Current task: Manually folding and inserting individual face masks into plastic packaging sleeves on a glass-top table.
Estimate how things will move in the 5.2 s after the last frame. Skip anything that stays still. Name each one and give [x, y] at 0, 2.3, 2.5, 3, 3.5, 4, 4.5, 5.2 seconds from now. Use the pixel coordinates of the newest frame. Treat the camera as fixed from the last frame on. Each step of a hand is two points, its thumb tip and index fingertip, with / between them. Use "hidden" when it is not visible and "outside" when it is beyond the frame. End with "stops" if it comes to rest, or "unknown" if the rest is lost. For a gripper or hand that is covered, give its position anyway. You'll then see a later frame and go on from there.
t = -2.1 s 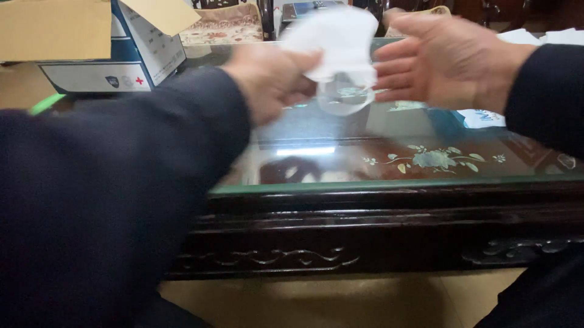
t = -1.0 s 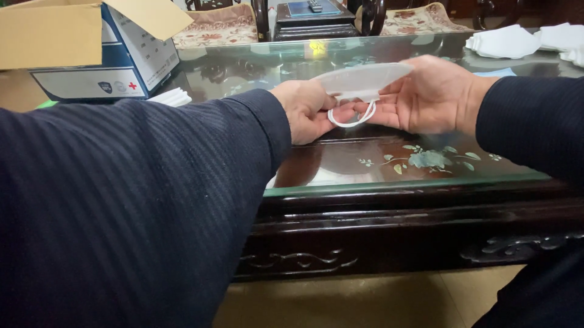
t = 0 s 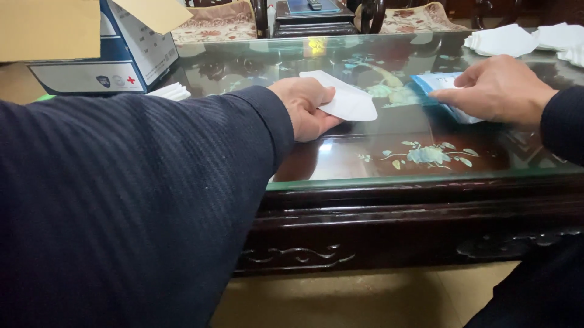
white face mask: hidden hidden hidden hidden hidden hidden [158, 97] [158, 36]
blue and white plastic mask pouch: [456, 94] [406, 113] [402, 111] [407, 111] [402, 110] [470, 97] [479, 99] [470, 104]
left hand: [331, 92]/[332, 94] [380, 118]/[375, 108] [379, 121]/[387, 106] [383, 125]/[375, 116] [323, 128]/[313, 126] [313, 107]/[322, 97] [143, 99]/[108, 105] [148, 36]/[139, 56]
right hand: [431, 91]/[459, 94] [409, 68]/[414, 97] [412, 69]/[413, 96] [403, 80]/[416, 110] [377, 101]/[396, 120] [456, 92]/[476, 111] [455, 93]/[467, 116] [455, 72]/[480, 51]

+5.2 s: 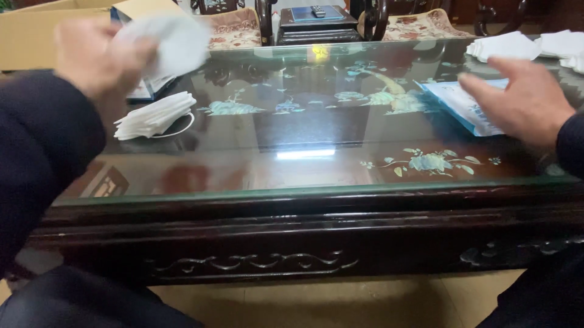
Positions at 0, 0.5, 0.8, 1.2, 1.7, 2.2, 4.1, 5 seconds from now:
white face mask: [169, 46] [353, 85] [349, 84] [346, 78] [352, 100] [348, 106] hidden hidden
blue and white plastic mask pouch: [474, 104] [474, 104] [474, 104] [474, 104] [474, 104] [474, 104] [401, 120] [403, 119]
left hand: [159, 45]/[150, 64] [337, 90]/[347, 98] [340, 100]/[332, 106] [337, 103]/[335, 107] [330, 99]/[339, 96] [335, 100]/[336, 98] [378, 126]/[376, 112] [382, 127]/[375, 129]
right hand: [457, 78]/[481, 57] [358, 94]/[358, 99] [352, 102]/[356, 104] [355, 101]/[359, 104] [361, 97]/[352, 100] [412, 61]/[402, 73] [405, 84]/[416, 110] [407, 88]/[427, 111]

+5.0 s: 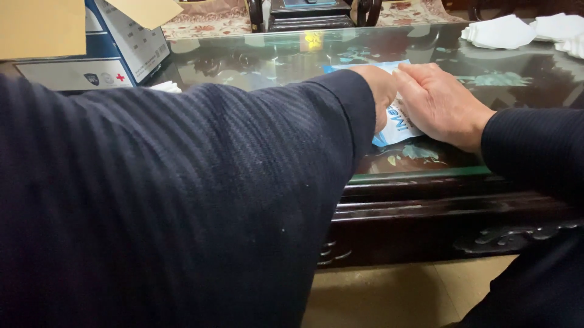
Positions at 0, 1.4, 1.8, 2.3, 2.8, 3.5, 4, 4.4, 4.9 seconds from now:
white face mask: hidden hidden hidden [150, 94] [147, 95] [349, 75] [344, 63] [339, 66] [340, 59]
blue and white plastic mask pouch: [394, 105] [450, 91] [453, 91] [452, 90] [450, 91] [451, 89] [448, 85] stops
left hand: [373, 114]/[367, 117] [285, 100]/[293, 90] [282, 96]/[291, 93] [123, 88]/[126, 99] [144, 112]/[111, 92] [326, 87]/[323, 90] [319, 81]/[321, 89] [330, 82]/[325, 90] [328, 87]/[326, 91]
right hand: [398, 72]/[419, 96] [443, 85]/[476, 99] [445, 83]/[468, 107] [445, 82]/[470, 105] [443, 84]/[455, 108] [444, 82]/[470, 95] [355, 67]/[359, 69] [341, 85]/[349, 85] [346, 86]/[347, 87]

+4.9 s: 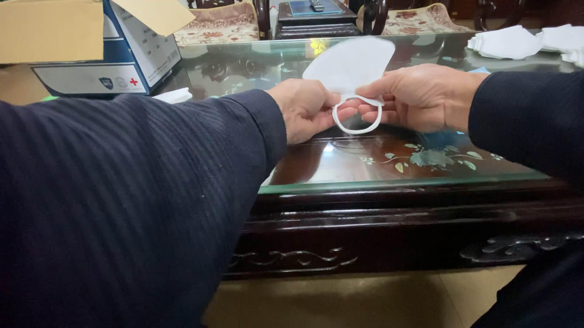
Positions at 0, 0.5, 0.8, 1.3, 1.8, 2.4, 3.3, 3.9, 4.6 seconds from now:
white face mask: [351, 67] [349, 93] [350, 104] [347, 101] [347, 101] [368, 110] hidden hidden hidden
blue and white plastic mask pouch: [465, 97] [465, 97] [465, 97] [453, 96] [458, 97] [408, 97] [394, 110] [398, 110] [392, 110]
left hand: [339, 94]/[337, 99] [322, 89]/[336, 86] [340, 91]/[347, 95] [336, 102]/[336, 102] [330, 99]/[332, 97] [353, 100]/[357, 102] [388, 98]/[395, 100] [371, 116]/[366, 116] [355, 115]/[358, 110]
right hand: [358, 94]/[358, 95] [358, 97]/[350, 100] [359, 98]/[360, 91] [422, 93]/[439, 85] [426, 105]/[439, 111] [407, 86]/[419, 110] [395, 79]/[406, 105] [403, 80]/[413, 106] [396, 84]/[413, 109]

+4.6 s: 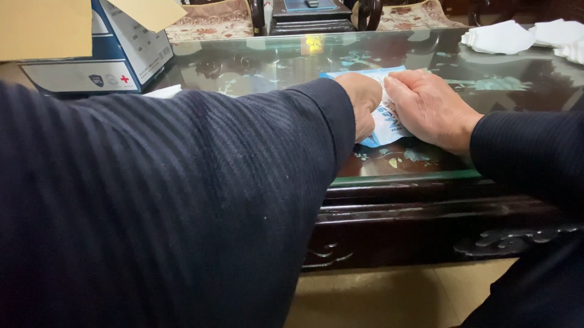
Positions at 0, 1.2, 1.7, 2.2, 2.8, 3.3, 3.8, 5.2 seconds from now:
white face mask: hidden [146, 101] [146, 101] [146, 101] [146, 101] [150, 97] [164, 31] [347, 81]
blue and white plastic mask pouch: [385, 106] [386, 105] [442, 94] [448, 97] [449, 98] [450, 98] [448, 106] [448, 106]
left hand: [350, 112]/[352, 106] [304, 97]/[299, 102] [281, 99]/[291, 99] [281, 100]/[291, 98] [150, 96]/[113, 102] [151, 115]/[103, 110] [150, 36]/[146, 37] [319, 90]/[331, 80]
right hand: [389, 80]/[407, 105] [367, 99]/[375, 94] [442, 86]/[469, 106] [443, 85]/[470, 114] [444, 86]/[472, 110] [444, 87]/[471, 113] [457, 62]/[470, 46] [352, 83]/[345, 87]

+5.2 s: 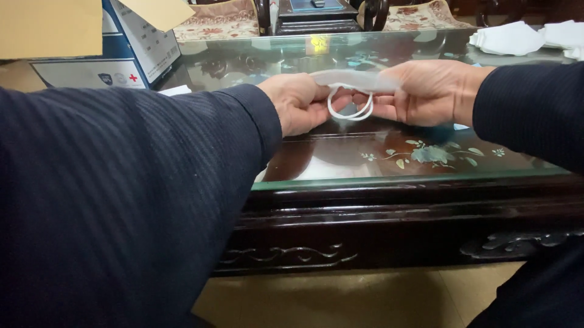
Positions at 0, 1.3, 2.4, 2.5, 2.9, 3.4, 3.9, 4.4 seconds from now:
white face mask: [354, 81] [345, 94] [349, 96] [359, 95] hidden hidden hidden hidden
blue and white plastic mask pouch: [456, 114] [444, 94] [380, 99] [384, 98] [385, 105] [382, 105] [376, 105] [376, 99]
left hand: [326, 90]/[338, 80] [328, 92]/[334, 96] [352, 104]/[359, 107] [364, 115]/[361, 116] [360, 115]/[373, 90] [346, 117]/[337, 118] [349, 117]/[343, 116] [294, 86]/[295, 97]
right hand: [359, 83]/[352, 87] [415, 96]/[432, 103] [375, 71]/[395, 104] [377, 72]/[393, 104] [393, 71]/[402, 99] [392, 74]/[404, 98] [379, 83]/[397, 106] [361, 97]/[376, 101]

